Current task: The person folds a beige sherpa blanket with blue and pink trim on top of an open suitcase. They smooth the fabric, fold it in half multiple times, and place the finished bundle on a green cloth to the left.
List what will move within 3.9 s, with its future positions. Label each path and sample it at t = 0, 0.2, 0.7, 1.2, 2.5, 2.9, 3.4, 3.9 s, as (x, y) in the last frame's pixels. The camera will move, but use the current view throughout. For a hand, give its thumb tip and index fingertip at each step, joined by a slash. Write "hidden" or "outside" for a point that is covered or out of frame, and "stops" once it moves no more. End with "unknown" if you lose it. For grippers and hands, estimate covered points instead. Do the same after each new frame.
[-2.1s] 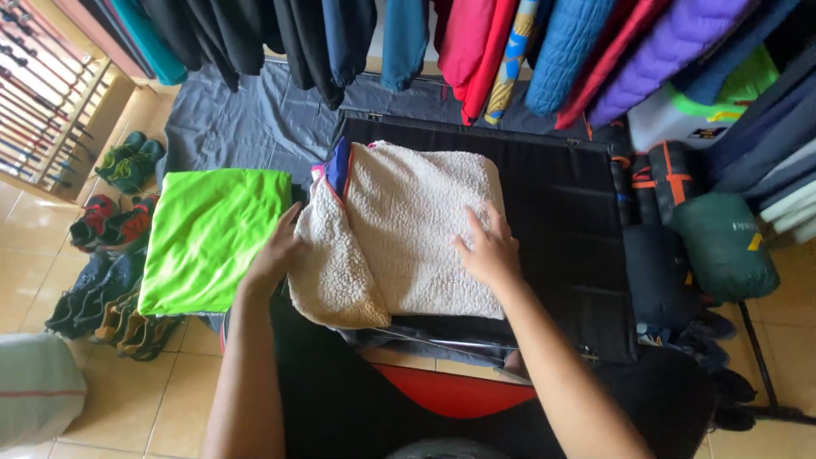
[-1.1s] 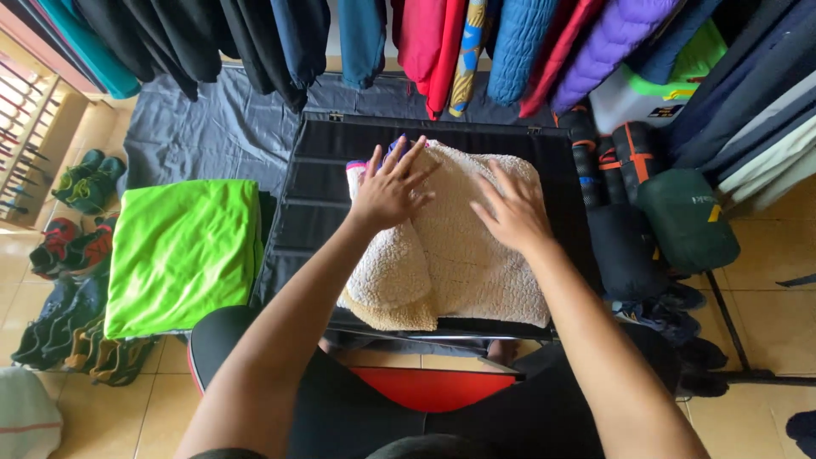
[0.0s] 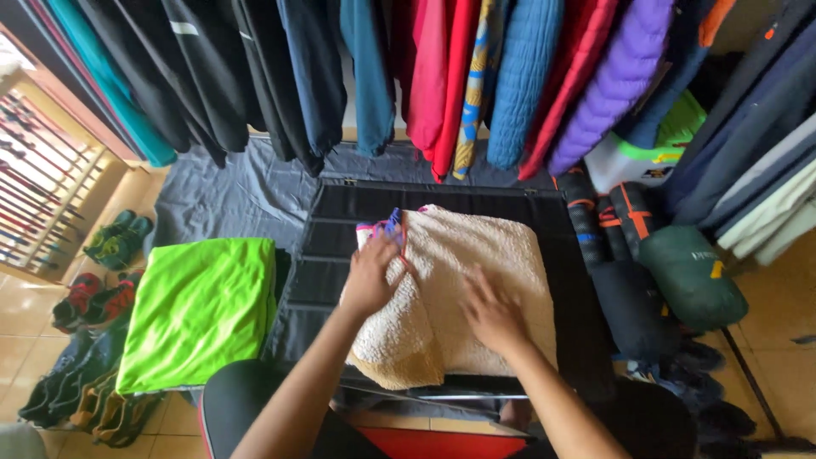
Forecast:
beige sherpa blanket with blue and pink trim: (453, 293) (445, 291) (447, 294) (450, 299) (462, 298) (473, 270) (461, 294) (461, 290)
left hand: (410, 270)/(406, 244) (440, 313)/(440, 281) (429, 299)/(435, 280) (416, 340)/(425, 309) (371, 297)/(391, 285) (371, 209)/(357, 192) (397, 316)/(390, 297) (405, 332)/(394, 301)
right hand: (461, 306)/(460, 276) (467, 308)/(468, 280) (448, 325)/(448, 295) (459, 302)/(461, 274) (545, 326)/(533, 309) (587, 224)/(607, 207) (505, 301)/(522, 277) (463, 333)/(463, 301)

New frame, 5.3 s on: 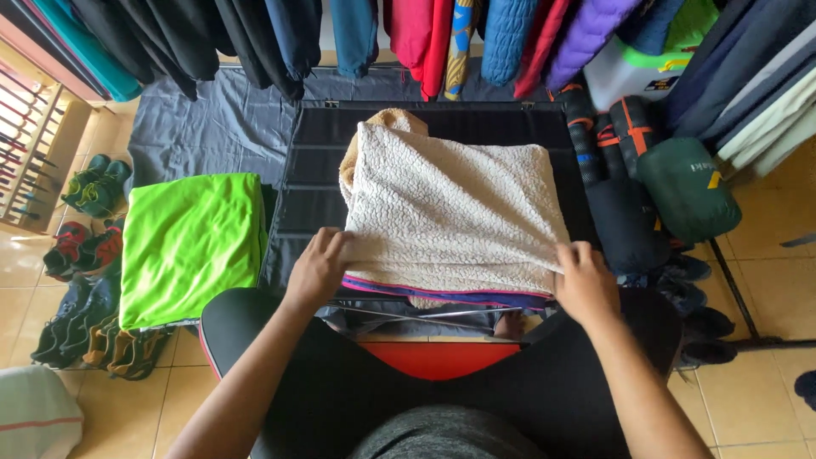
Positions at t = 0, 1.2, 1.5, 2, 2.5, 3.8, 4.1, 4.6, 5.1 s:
beige sherpa blanket with blue and pink trim: (451, 212) (447, 214) (446, 215) (448, 228) (444, 235) (453, 241) (448, 238) (451, 238) (451, 244)
left hand: (348, 263)/(350, 240) (403, 168)/(395, 143) (390, 170)/(371, 141) (391, 171)/(382, 191) (410, 180)/(396, 138) (429, 185)/(423, 158) (422, 211)/(416, 172) (453, 270)/(443, 222) (357, 275)/(350, 236)
right hand: (564, 273)/(559, 251) (451, 279)/(457, 244) (497, 285)/(506, 276) (522, 260)/(549, 235) (470, 192)/(480, 168) (455, 174)/(462, 153) (447, 212)/(449, 185) (481, 259)/(488, 227) (517, 267)/(520, 235)

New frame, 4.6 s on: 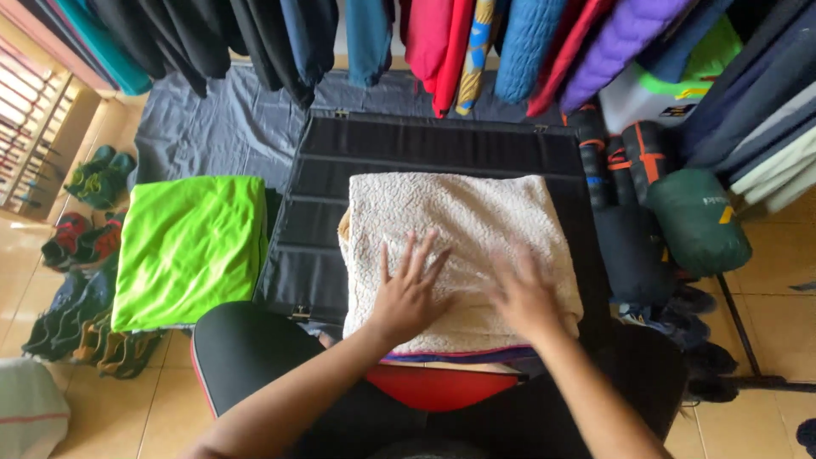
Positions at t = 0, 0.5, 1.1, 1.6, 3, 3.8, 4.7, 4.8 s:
beige sherpa blanket with blue and pink trim: (456, 264) (455, 268) (450, 259) (455, 258) (454, 248) (455, 247) (469, 254) (472, 252)
left hand: (456, 299)/(449, 248) (357, 293)/(353, 252) (399, 330)/(408, 296) (400, 344)/(411, 307) (400, 248)/(392, 217) (383, 238)/(364, 232) (391, 262)/(404, 254) (391, 262)/(408, 254)
right hand: (486, 286)/(494, 253) (522, 296)/(526, 263) (519, 338)/(520, 282) (535, 329)/(534, 294) (436, 284)/(443, 251) (542, 264)/(556, 266) (565, 282)/(557, 283) (566, 282)/(557, 285)

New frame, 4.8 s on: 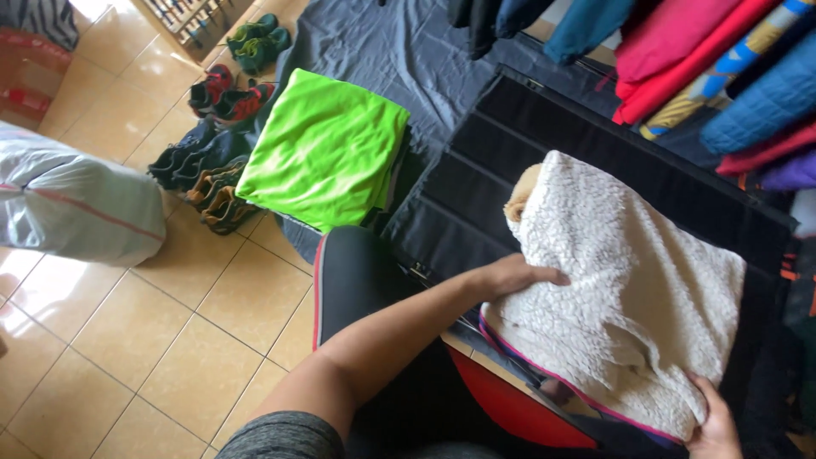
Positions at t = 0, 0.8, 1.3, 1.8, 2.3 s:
beige sherpa blanket with blue and pink trim: (615, 296) (366, 91) (313, 142) (309, 131) (311, 137)
left hand: (564, 279)/(566, 272) (298, 147)/(299, 144) (309, 186)/(317, 195) (289, 143)/(251, 119) (298, 147)/(270, 130)
right hand: (688, 372)/(672, 368) (483, 80)/(483, 72) (371, 133)/(373, 117) (355, 129)/(377, 109) (356, 135)/(381, 117)

